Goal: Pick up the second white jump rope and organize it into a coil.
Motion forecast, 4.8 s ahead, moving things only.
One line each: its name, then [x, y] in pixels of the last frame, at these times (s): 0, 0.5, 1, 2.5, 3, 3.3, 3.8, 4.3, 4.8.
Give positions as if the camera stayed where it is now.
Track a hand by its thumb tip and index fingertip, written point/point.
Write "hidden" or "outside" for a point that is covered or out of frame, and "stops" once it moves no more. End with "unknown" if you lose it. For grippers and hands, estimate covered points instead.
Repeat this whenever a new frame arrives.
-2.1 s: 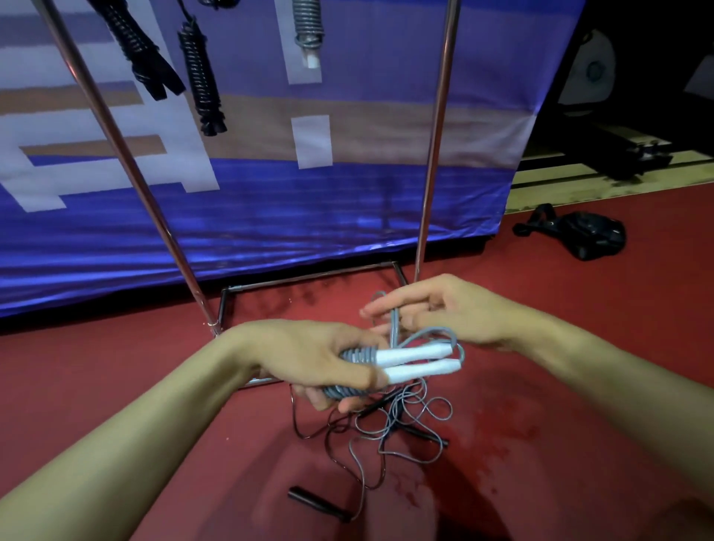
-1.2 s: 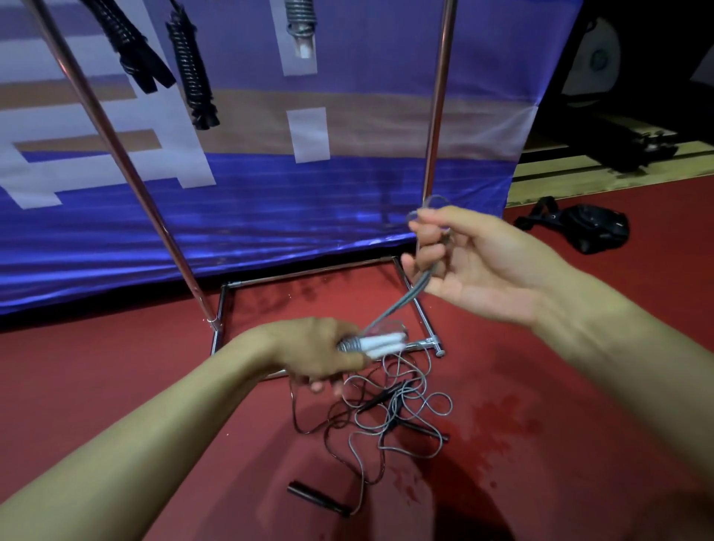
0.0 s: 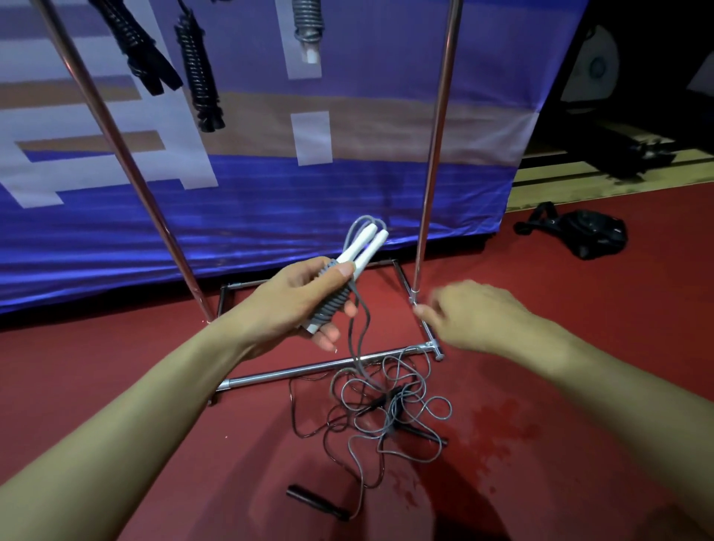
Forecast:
white-handled jump rope: [340, 284] [344, 291] [369, 308] [387, 374] [361, 335] [343, 278] [337, 288] [378, 363] [387, 367]
left hand: [354, 264]/[355, 281] [359, 273]/[356, 286] [386, 292]/[387, 317] [402, 397]/[400, 395] [384, 339]/[366, 346] [369, 280]/[357, 289] [347, 253]/[359, 287] [404, 372]/[402, 396] [412, 380]/[400, 370]
right hand: [411, 301]/[430, 310] [368, 304]/[379, 332] [396, 335]/[406, 352] [398, 278]/[389, 257] [389, 264]/[394, 240] [423, 280]/[403, 257] [404, 296]/[416, 314] [384, 305]/[380, 314] [390, 290]/[393, 262]

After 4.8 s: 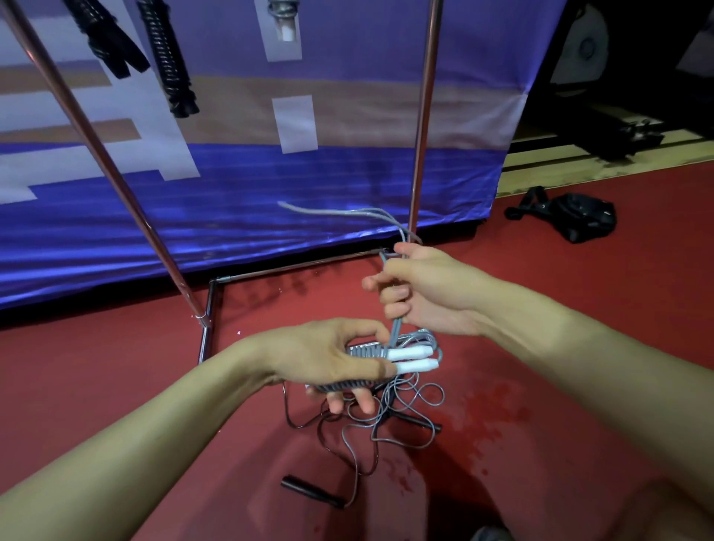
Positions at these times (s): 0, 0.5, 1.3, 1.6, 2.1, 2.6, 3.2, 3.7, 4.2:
white-handled jump rope: [374, 357] [373, 362] [352, 301] [350, 289] [353, 290] [374, 315] [374, 358] [329, 298] [307, 291]
left hand: [398, 369]/[387, 360] [392, 373]/[390, 378] [362, 279]/[370, 293] [362, 250]/[372, 278] [370, 256]/[371, 285] [396, 321]/[388, 340] [398, 366]/[395, 376] [351, 298]/[355, 292] [321, 265]/[329, 272]
right hand: [376, 279]/[377, 249] [391, 265]/[371, 269] [422, 222]/[407, 227] [409, 251]/[392, 259] [439, 227]/[435, 231] [408, 283]/[401, 289] [376, 260]/[371, 274] unknown

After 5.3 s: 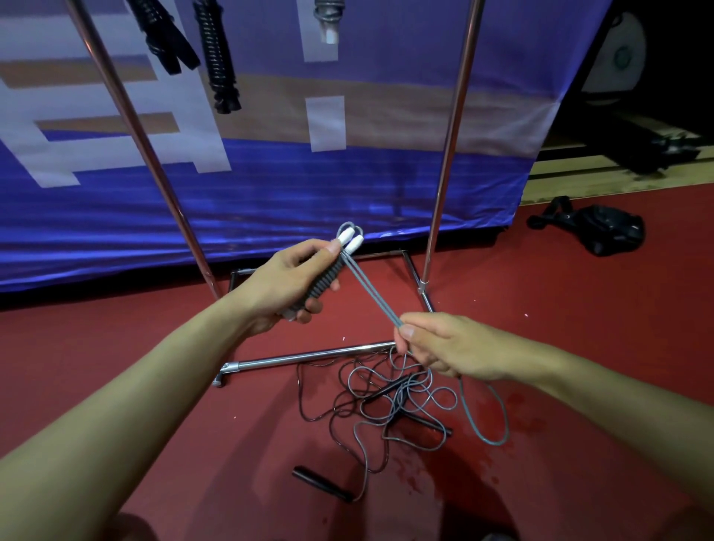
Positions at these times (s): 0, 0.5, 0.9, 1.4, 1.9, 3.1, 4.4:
white-handled jump rope: [326, 277] [342, 298] [379, 390] [362, 347] [350, 286] [368, 356] [388, 299]
left hand: [341, 241]/[344, 259] [371, 261]/[358, 307] [423, 375]/[412, 395] [399, 318]/[403, 314] [369, 232]/[377, 282] [414, 328]/[419, 323] [427, 288]/[389, 329]
right hand: [402, 328]/[404, 354] [421, 337]/[424, 351] [413, 294]/[384, 281] [396, 270]/[425, 244] [418, 271]/[404, 267] [399, 262]/[397, 218] [426, 277]/[409, 270]

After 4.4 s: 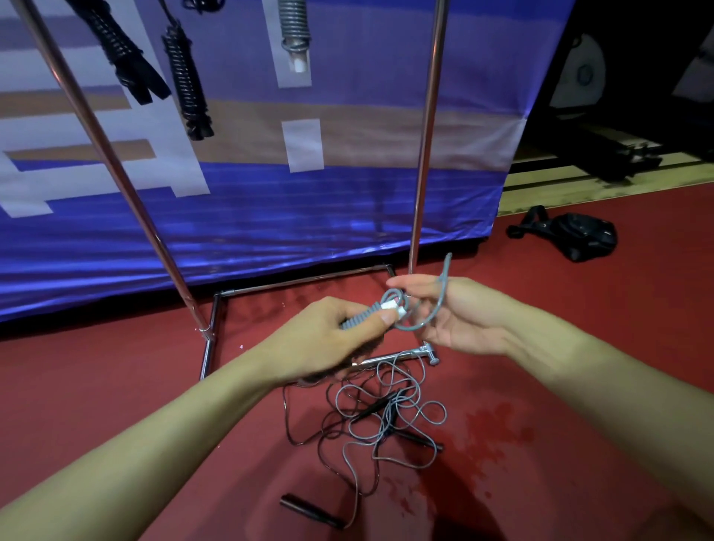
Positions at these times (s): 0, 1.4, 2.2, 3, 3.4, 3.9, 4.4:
white-handled jump rope: [364, 318] [355, 333] [333, 312] [338, 324] [339, 321] [344, 332] [352, 343]
left hand: [398, 307]/[365, 348] [389, 332]/[392, 334] [370, 307]/[364, 337] [376, 321]/[371, 349] [377, 320]/[380, 349] [371, 346]/[368, 357] [377, 361]/[347, 365]
right hand: [401, 294]/[384, 288] [393, 258]/[369, 270] [396, 293]/[362, 275] [387, 315]/[365, 306] [387, 318]/[374, 308] [382, 328]/[378, 323] [383, 279]/[389, 292]

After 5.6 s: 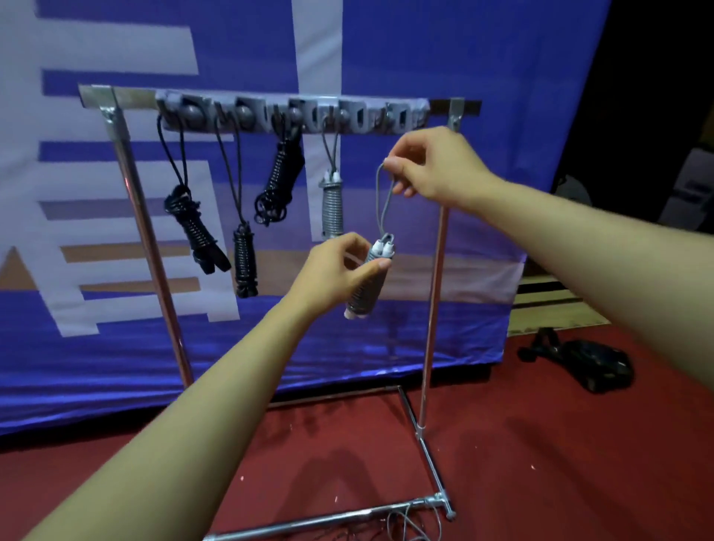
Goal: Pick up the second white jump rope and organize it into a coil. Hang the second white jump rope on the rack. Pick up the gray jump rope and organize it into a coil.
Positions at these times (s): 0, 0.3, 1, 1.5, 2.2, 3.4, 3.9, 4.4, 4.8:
white-handled jump rope: [370, 279] [377, 232] [374, 208] [371, 219] [377, 224] stops
gray jump rope with black handles: [407, 524] [407, 524] [407, 524] [407, 524] [407, 524] [360, 485] [412, 473] [408, 508] [358, 491]
left hand: [388, 264]/[371, 260] [393, 204]/[374, 206] [393, 182]/[379, 181] [391, 191]/[372, 189] [369, 431]/[362, 422] [346, 478]/[337, 476] [417, 427]/[413, 437] [408, 475]/[408, 469] [327, 448]/[321, 455]
right hand: [389, 163]/[389, 170] [381, 100]/[391, 113] [376, 122]/[383, 133] [392, 125]/[404, 141] [390, 403]/[397, 390] [380, 465]/[374, 497] [402, 431]/[399, 474] [414, 488]/[428, 505] [448, 493]/[470, 530]

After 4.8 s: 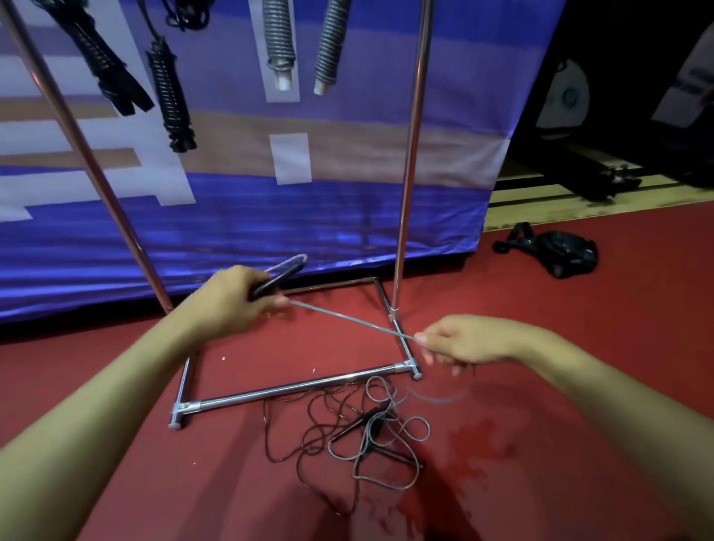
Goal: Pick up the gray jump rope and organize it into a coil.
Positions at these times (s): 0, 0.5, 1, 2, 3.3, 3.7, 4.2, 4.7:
gray jump rope with black handles: [292, 288] [344, 333] [336, 340] [344, 337] [321, 323] [291, 317] [340, 316] [346, 324]
left hand: [286, 302]/[279, 306] [351, 348]/[344, 349] [341, 360]/[343, 353] [358, 356]/[346, 360] [333, 342]/[335, 324] [273, 320]/[261, 321] [352, 332]/[340, 346] [359, 338]/[349, 349]
right hand: [410, 334]/[429, 364] [352, 337]/[379, 361] [350, 345]/[375, 367] [354, 346]/[379, 368] [352, 330]/[369, 357] [395, 347]/[426, 369] [357, 331]/[383, 353] [361, 327]/[379, 350]

